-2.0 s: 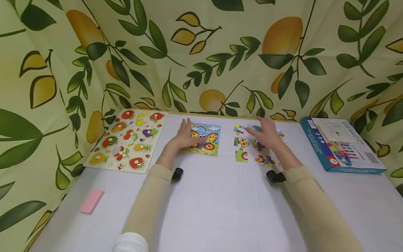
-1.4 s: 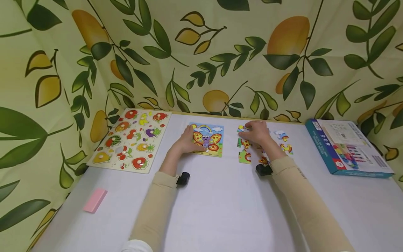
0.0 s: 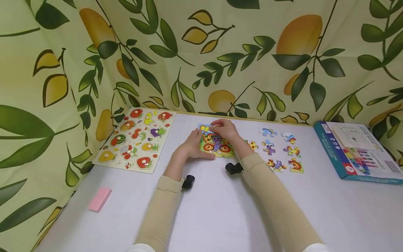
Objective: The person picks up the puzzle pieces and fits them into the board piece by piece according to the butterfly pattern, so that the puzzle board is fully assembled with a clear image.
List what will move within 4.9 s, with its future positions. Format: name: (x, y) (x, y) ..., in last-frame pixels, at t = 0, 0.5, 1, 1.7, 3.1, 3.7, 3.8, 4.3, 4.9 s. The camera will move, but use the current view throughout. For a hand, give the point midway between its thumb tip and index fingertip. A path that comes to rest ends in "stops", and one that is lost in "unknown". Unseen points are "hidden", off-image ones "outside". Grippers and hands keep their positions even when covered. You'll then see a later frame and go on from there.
right hand: (213, 127) (209, 127) (209, 127) (210, 127) (210, 130) (210, 130) (210, 130) (231, 122) (275, 132)

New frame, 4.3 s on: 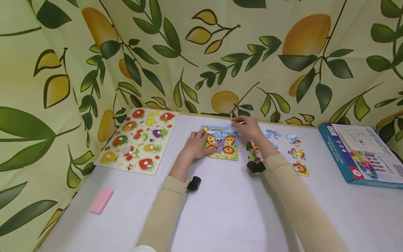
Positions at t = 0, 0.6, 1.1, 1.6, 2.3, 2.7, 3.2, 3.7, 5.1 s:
blue rainbow puzzle piece: (272, 134) (270, 134) (247, 124) (216, 133) stops
right hand: (235, 123) (279, 134) (256, 121) (225, 128) stops

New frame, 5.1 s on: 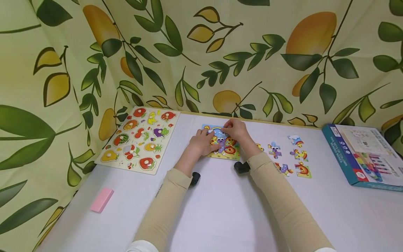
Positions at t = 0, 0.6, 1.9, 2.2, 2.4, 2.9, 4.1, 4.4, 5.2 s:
cloud corner puzzle piece: (295, 141) (295, 141) (295, 141) (295, 141) (294, 139) (283, 135) (231, 133) stops
left hand: (219, 139) (223, 139) (222, 140) (222, 141) (222, 141) (224, 141) (227, 141) (229, 142) unknown
right hand: (226, 129) (227, 130) (237, 128) (289, 131) (300, 139) (284, 126) (236, 130) stops

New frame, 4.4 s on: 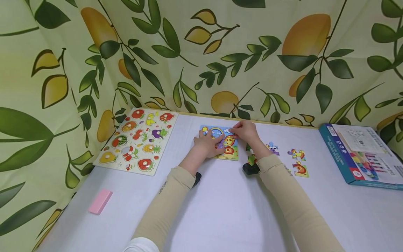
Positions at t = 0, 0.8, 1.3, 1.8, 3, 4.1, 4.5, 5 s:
green-edged yellow wing puzzle piece: (249, 148) (249, 148) (249, 148) (249, 148) (254, 147) (219, 139) (209, 139) (209, 139)
right hand: (235, 130) (235, 130) (236, 130) (236, 132) (258, 143) (227, 135) (213, 136) (213, 137)

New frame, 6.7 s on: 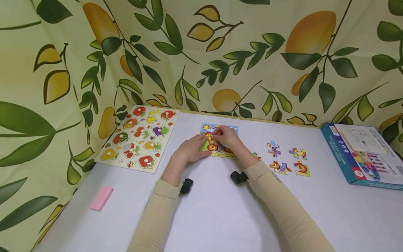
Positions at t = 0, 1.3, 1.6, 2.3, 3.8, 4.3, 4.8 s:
purple butterfly face puzzle piece: (273, 148) (273, 148) (271, 143) (266, 131) (220, 138) stops
right hand: (215, 136) (233, 136) unknown

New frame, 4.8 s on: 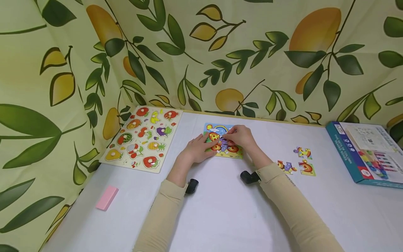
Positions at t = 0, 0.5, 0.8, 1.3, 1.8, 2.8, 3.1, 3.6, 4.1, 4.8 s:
right hand: (229, 137) (228, 137) (228, 137) (227, 136) (228, 134) (228, 135) (228, 137) (227, 139) (225, 139) (276, 137)

